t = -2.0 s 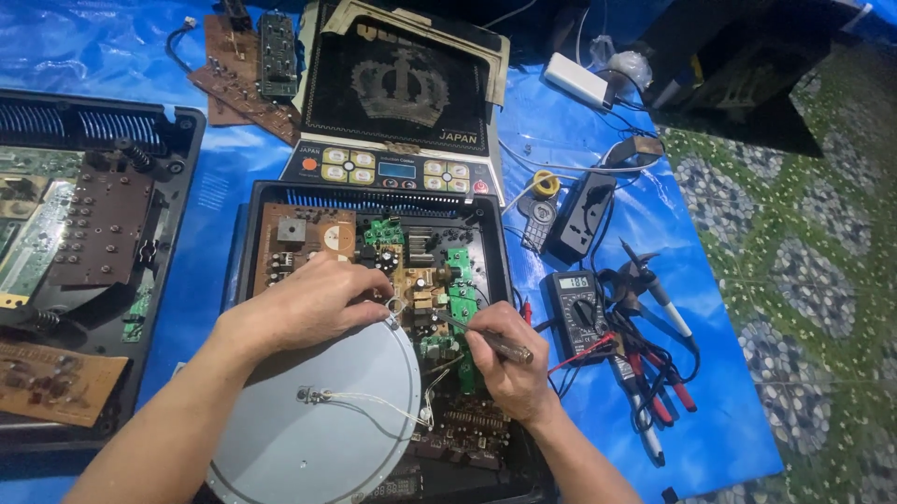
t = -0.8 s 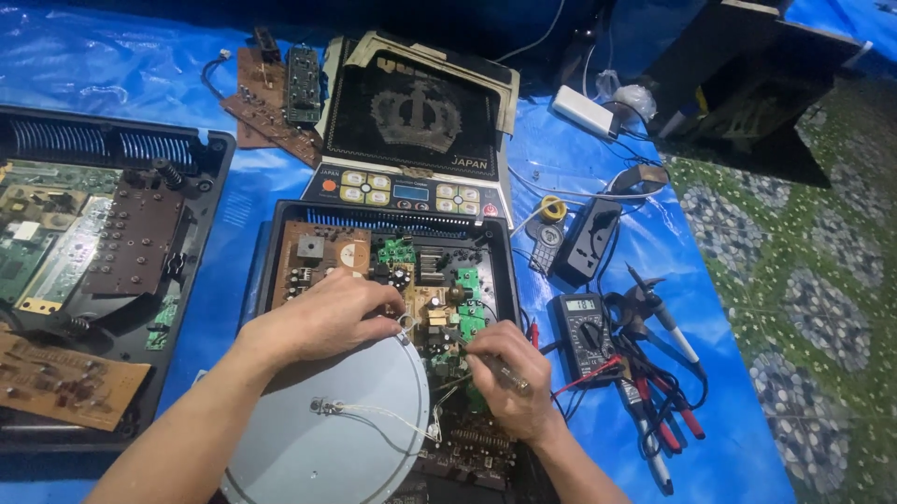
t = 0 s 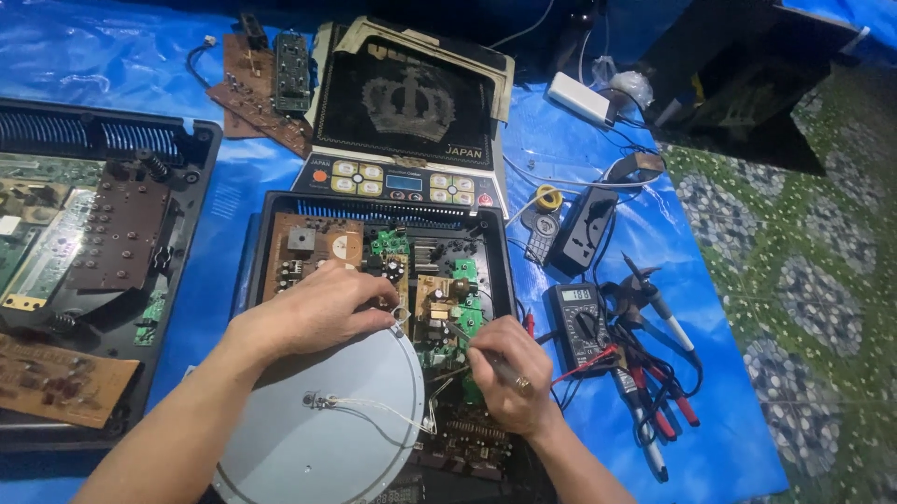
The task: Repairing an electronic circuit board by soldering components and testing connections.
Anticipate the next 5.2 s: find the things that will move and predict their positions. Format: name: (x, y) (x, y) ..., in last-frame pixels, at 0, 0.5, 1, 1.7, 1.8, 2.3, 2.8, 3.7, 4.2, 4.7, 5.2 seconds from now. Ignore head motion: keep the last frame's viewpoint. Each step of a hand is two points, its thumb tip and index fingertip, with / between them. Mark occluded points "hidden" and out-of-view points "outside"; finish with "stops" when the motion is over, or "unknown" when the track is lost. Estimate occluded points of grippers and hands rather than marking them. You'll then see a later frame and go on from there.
slim metal screwdriver with brown handle: (492, 358) (496, 353) (511, 332) (508, 341) (504, 338) (505, 329) (507, 330) (503, 336) (502, 334) (502, 337) (511, 338)
right hand: (471, 349)/(470, 353) (474, 344)/(473, 345) (489, 326)/(483, 331) (492, 332)/(488, 340) (489, 330)/(486, 335) (492, 323)/(488, 327) (495, 322)/(491, 327) (488, 327)/(486, 335) (486, 327)/(484, 335) (486, 328)/(484, 336) (495, 328)/(492, 338)

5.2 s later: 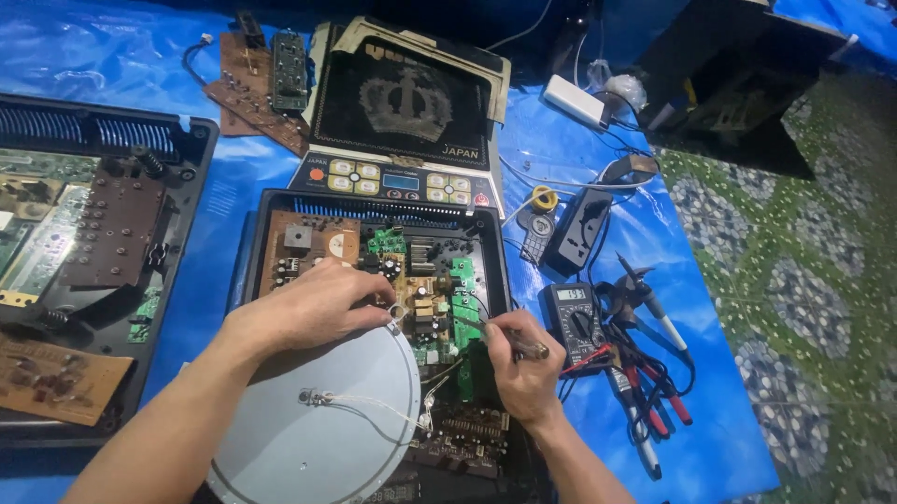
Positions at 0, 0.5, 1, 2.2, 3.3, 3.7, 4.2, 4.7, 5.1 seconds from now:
slim metal screwdriver with brown handle: (507, 336) (499, 348) (497, 350) (489, 357) (489, 358) (487, 356) (482, 361) (481, 361) (501, 353)
right hand: (492, 326)/(488, 336) (480, 338)/(480, 350) (478, 340)/(479, 351) (468, 349)/(467, 358) (469, 349)/(470, 361) (469, 350)/(468, 360) (460, 356)/(457, 363) (460, 355)/(457, 361) (481, 342)/(479, 352)

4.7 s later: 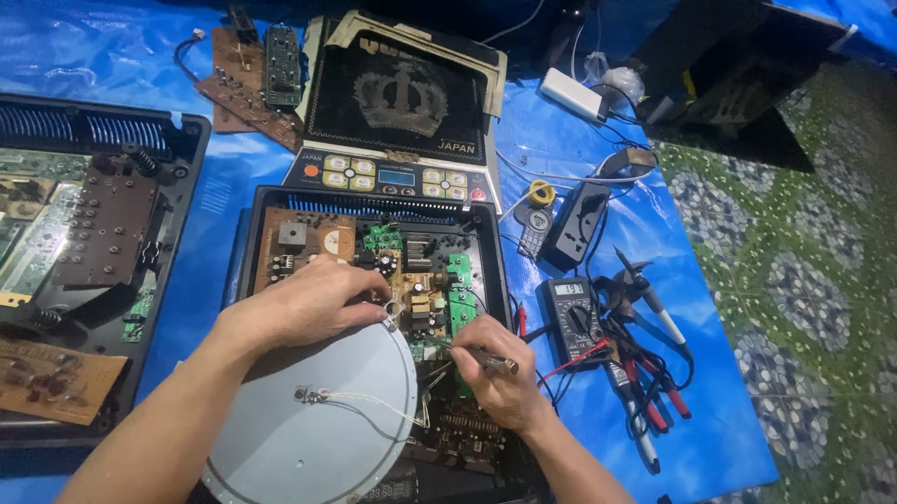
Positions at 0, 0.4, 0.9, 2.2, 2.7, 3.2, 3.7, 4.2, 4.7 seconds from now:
slim metal screwdriver with brown handle: (478, 356) (498, 347) (495, 347) (489, 347) (498, 350) (492, 333) (493, 324) (490, 323) (498, 341)
right hand: (456, 350)/(454, 356) (478, 337)/(476, 347) (474, 336)/(474, 348) (467, 340)/(468, 352) (476, 339)/(475, 349) (471, 318)/(471, 324) (475, 310)/(474, 315) (472, 313)/(469, 314) (479, 325)/(474, 341)

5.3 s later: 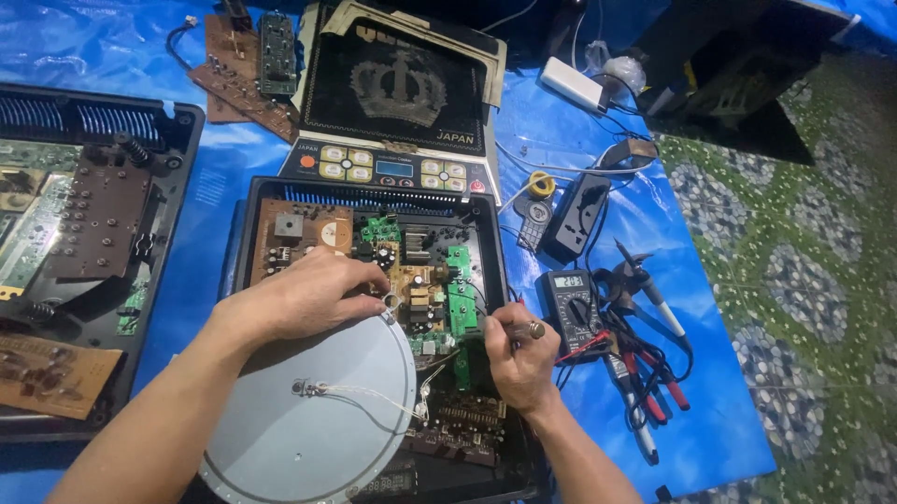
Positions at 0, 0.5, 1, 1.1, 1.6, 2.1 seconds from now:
slim metal screwdriver with brown handle: (506, 330) (501, 331) (504, 338) (491, 341) (475, 346) (476, 347)
right hand: (491, 317)/(486, 332) (486, 315)/(482, 332) (482, 321)/(478, 335) (470, 328)/(467, 342) (450, 344)/(448, 347) (450, 346)/(451, 350)

